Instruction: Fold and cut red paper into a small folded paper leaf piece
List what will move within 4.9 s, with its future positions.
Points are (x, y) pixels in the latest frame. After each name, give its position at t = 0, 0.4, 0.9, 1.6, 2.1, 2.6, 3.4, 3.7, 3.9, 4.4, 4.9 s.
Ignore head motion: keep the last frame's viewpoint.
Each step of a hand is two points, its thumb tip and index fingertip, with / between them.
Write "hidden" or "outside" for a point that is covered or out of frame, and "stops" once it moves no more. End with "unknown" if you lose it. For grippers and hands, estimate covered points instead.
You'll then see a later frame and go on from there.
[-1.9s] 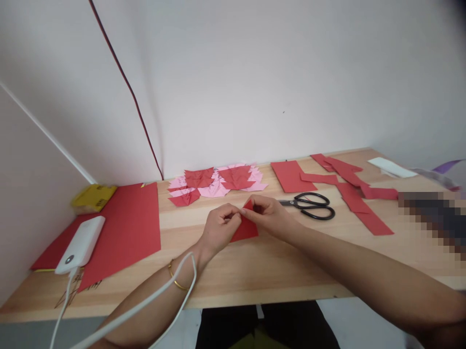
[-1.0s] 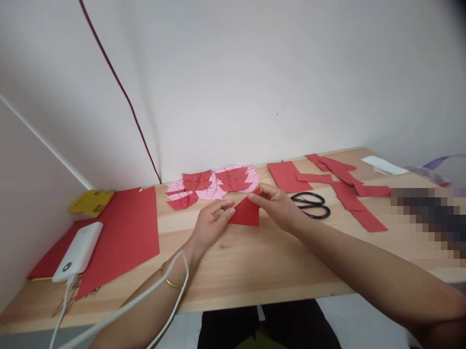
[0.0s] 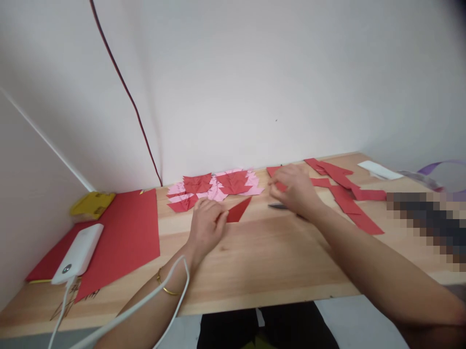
left hand: (226, 212)/(227, 217) (228, 206)/(230, 211) (229, 210)/(228, 212) (234, 213)/(235, 213) (236, 215)/(234, 205) (233, 212)/(232, 204) (233, 212)/(233, 211) (237, 216)/(235, 217) stops
right hand: (272, 186)/(271, 190) (242, 212)/(246, 212) (244, 210)/(243, 208) (247, 215)/(239, 214) (246, 205)/(243, 209) (246, 204)/(245, 211) (245, 207)/(240, 210) (242, 213)/(243, 214) (243, 211)/(246, 216) (249, 199)/(253, 212) (247, 206)/(249, 213)

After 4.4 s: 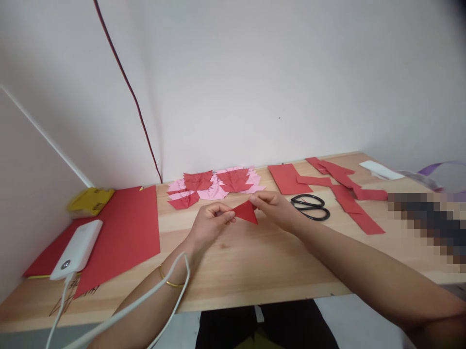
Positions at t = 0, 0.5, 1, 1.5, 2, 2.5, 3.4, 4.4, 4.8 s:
folded red paper triangle: (246, 211) (245, 207) (237, 221) (236, 216) (236, 210) (250, 212) (233, 201) (231, 199) (238, 211)
left hand: (236, 212)/(233, 216) (236, 212)/(233, 215) (237, 212)/(235, 218) (232, 206)/(227, 211) (235, 208)/(236, 209) (240, 217)/(236, 223) (234, 206)/(232, 212) (232, 205)/(229, 210) (246, 218)/(245, 211)
right hand: (251, 196)/(255, 209) (249, 203)/(250, 210) (246, 217)/(255, 224) (250, 199)/(265, 211) (245, 207)/(253, 215) (249, 203)/(253, 208) (247, 204)/(253, 206) (246, 206)/(244, 206) (245, 220)/(244, 217)

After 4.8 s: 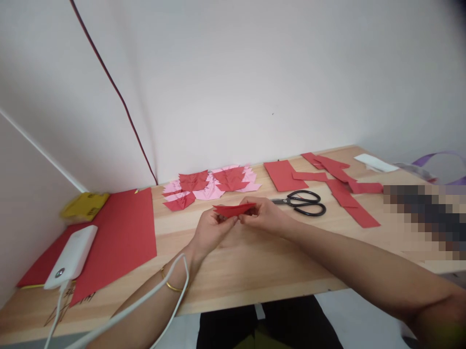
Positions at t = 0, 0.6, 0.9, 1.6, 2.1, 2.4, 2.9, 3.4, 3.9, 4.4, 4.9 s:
folded red paper triangle: (234, 210) (226, 205) (233, 205) (237, 200) (233, 210) (233, 210) (235, 210) (237, 212) (232, 207) stops
left hand: (242, 217)/(241, 210) (235, 214)/(232, 212) (237, 215)/(236, 212) (209, 196)/(209, 198) (232, 211)/(230, 209) (228, 207)/(228, 208) (231, 207)/(235, 208) (229, 208)/(233, 210) (221, 202)/(224, 207) (233, 212)/(238, 203) (218, 212)/(224, 211)
right hand: (241, 219)/(240, 217) (247, 204)/(247, 202) (240, 210)/(240, 213) (238, 213)/(243, 217) (239, 209)/(242, 212) (240, 207)/(242, 210) (244, 208)/(240, 210) (251, 210)/(244, 211) (247, 203)/(245, 201) (246, 206)/(246, 211) (250, 205)/(249, 210)

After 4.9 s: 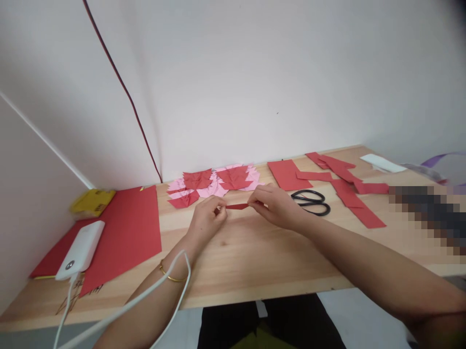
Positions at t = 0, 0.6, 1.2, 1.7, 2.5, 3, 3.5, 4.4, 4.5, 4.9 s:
left hand: (222, 209)/(227, 209) (237, 210)/(238, 207) (237, 209)/(234, 213) (238, 211)/(237, 211) (229, 204)/(226, 205) (230, 203)/(226, 207) (241, 213)/(240, 208) (233, 210)/(232, 202) (232, 208)/(229, 203) (239, 212)/(238, 211)
right hand: (254, 203)/(253, 208) (251, 199)/(255, 201) (245, 202)/(245, 212) (245, 207)/(247, 206) (247, 204)/(246, 200) (245, 209)/(244, 207) (243, 209)/(240, 207) (248, 195)/(242, 195) (246, 201)/(239, 201) (244, 206)/(246, 209)

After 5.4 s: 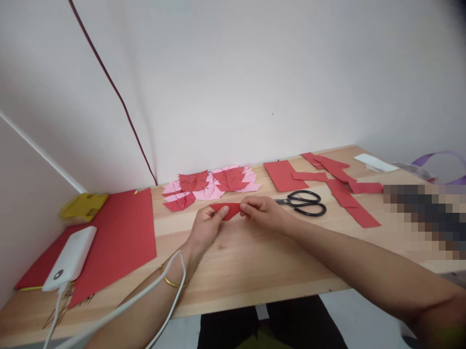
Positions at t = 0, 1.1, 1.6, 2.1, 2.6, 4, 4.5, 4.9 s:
folded red paper triangle: (228, 210) (230, 213) (237, 218) (242, 217) (243, 217) (239, 220) stops
left hand: (229, 208)/(231, 211) (222, 203)/(224, 209) (228, 214)/(227, 206) (247, 239)/(250, 238) (250, 246)/(247, 238) (243, 242)/(244, 233) (241, 242)/(227, 234) (232, 221)/(233, 220)
right hand: (241, 207)/(244, 216) (239, 214)/(247, 218) (246, 217)/(246, 215) (252, 205)/(252, 206) (253, 208)/(256, 209) (246, 219)/(247, 221) (243, 225)/(247, 219) (241, 225)/(248, 220)

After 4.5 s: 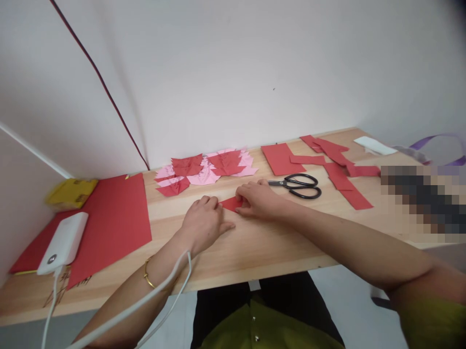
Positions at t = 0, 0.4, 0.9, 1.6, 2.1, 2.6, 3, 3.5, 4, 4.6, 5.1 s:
folded red paper triangle: (232, 205) (234, 203) (234, 202) (231, 203) (232, 204) (233, 203) (237, 202) (234, 201) (226, 190) (227, 190) (225, 193)
left hand: (235, 225)/(222, 218) (227, 205)/(228, 204) (229, 209)/(229, 207) (212, 205)/(213, 207) (220, 205)/(219, 207) (221, 201)/(227, 200) (232, 218)/(237, 215) (235, 218)/(235, 202) (222, 194)/(225, 193) (220, 188)/(227, 192) (218, 191)/(220, 197)
right hand: (238, 209)/(242, 203) (236, 208)/(243, 204) (238, 208)/(242, 204) (239, 208)/(242, 203) (240, 209)/(242, 203) (238, 208)/(242, 204) (247, 196)/(246, 196) (244, 200)/(245, 200) (241, 187)/(242, 189) (242, 192)/(238, 193) (240, 196)/(233, 191)

